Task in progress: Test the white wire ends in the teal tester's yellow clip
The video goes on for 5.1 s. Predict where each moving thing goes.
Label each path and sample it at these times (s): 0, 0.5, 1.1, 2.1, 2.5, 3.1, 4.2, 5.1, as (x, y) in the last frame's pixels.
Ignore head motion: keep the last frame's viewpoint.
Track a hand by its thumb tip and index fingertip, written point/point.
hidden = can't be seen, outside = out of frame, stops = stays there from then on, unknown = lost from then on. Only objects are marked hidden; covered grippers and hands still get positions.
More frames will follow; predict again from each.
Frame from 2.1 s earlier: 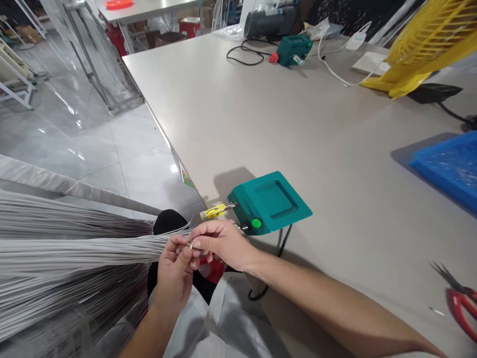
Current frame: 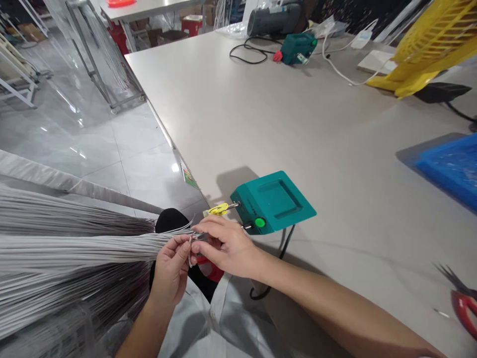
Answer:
single white wire: (190, 253) (195, 254) (197, 254) (200, 260) (199, 253) (207, 241) (208, 241) (204, 269)
left hand: (192, 242)/(192, 238) (197, 245)/(198, 243) (198, 247)/(199, 245) (199, 246)/(198, 229) (196, 235)/(194, 219) (203, 222)/(200, 206) (206, 223)/(200, 207) (208, 257)/(211, 238)
right hand: (198, 240)/(192, 234) (204, 242)/(202, 244) (200, 243)/(199, 248) (199, 238)/(203, 252) (213, 227)/(213, 228) (227, 208)/(225, 210) (221, 218)/(211, 193) (212, 249)/(216, 263)

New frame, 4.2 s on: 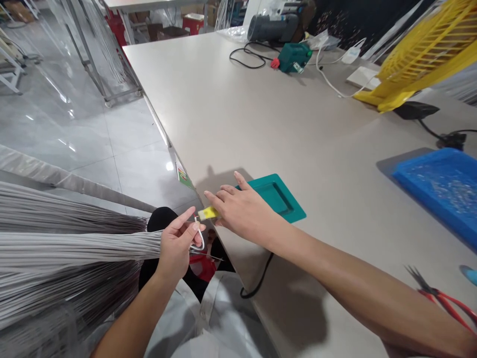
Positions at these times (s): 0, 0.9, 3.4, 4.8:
bundle of white wires: (86, 247) (86, 247) (71, 199) hidden
single white wire: (201, 241) (197, 268) hidden hidden
left hand: (200, 223)/(194, 206) (200, 257)/(204, 238) (171, 267)/(165, 245) unknown
right hand: (215, 218)/(206, 193) (205, 249)/(208, 263) (124, 252)/(127, 244) unknown

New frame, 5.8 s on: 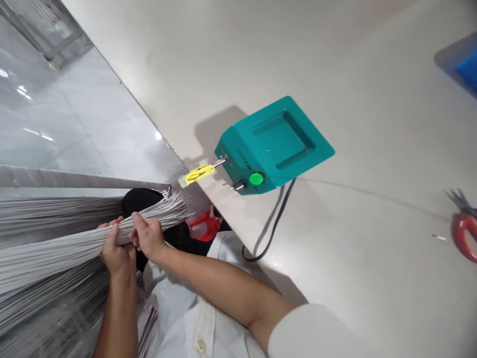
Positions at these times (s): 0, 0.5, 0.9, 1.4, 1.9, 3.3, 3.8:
bundle of white wires: (93, 245) (94, 277) (87, 308) (79, 309) (77, 308) (73, 320) (83, 301)
left hand: (115, 221)/(114, 212) (103, 273)/(103, 264) (92, 309)/(96, 293) (91, 298)/(92, 287) (93, 292)/(91, 284) (94, 293)/(89, 285) (99, 286)/(96, 280)
right hand: (133, 215)/(125, 238) (177, 203)/(151, 214) (156, 211)/(145, 204) (141, 235)/(134, 217) (136, 238)/(130, 219) (147, 251)/(135, 229) (162, 221)/(151, 208)

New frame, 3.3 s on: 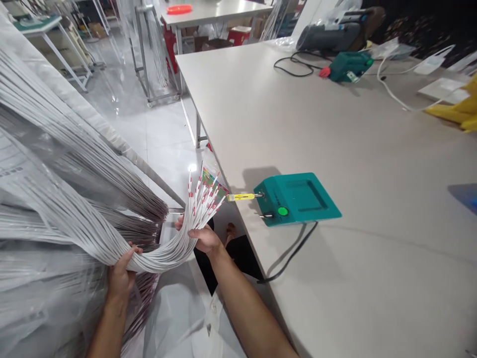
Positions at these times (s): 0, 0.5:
right hand: (188, 233)/(183, 216) (198, 221)/(191, 210)

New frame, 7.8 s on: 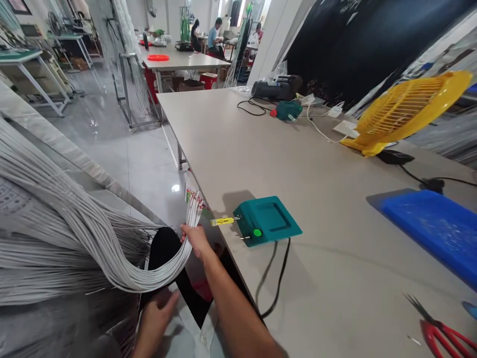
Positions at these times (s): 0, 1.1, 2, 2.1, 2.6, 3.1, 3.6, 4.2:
bundle of white wires: hidden (139, 265) (149, 246) (149, 245) (150, 245) (147, 248) (147, 242) (147, 234)
left hand: (175, 289)/(172, 292) (212, 242)/(204, 242) (210, 233)/(208, 232) (211, 236)/(208, 238) (213, 238)/(211, 237) (212, 239)/(206, 245) (208, 238)/(204, 239) (205, 241)/(206, 248)

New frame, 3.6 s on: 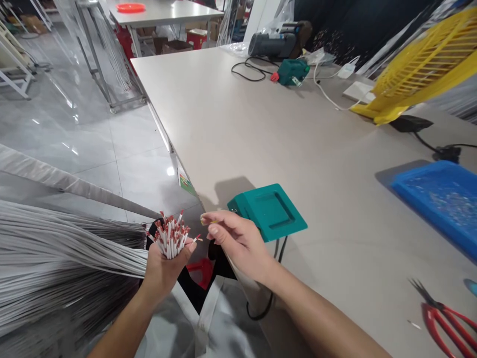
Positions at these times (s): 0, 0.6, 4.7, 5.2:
left hand: (196, 243)/(191, 243) (190, 250)/(192, 257) unknown
right hand: (210, 230)/(201, 222) (193, 246)/(191, 247) (195, 251)/(196, 248) (201, 250)/(201, 253)

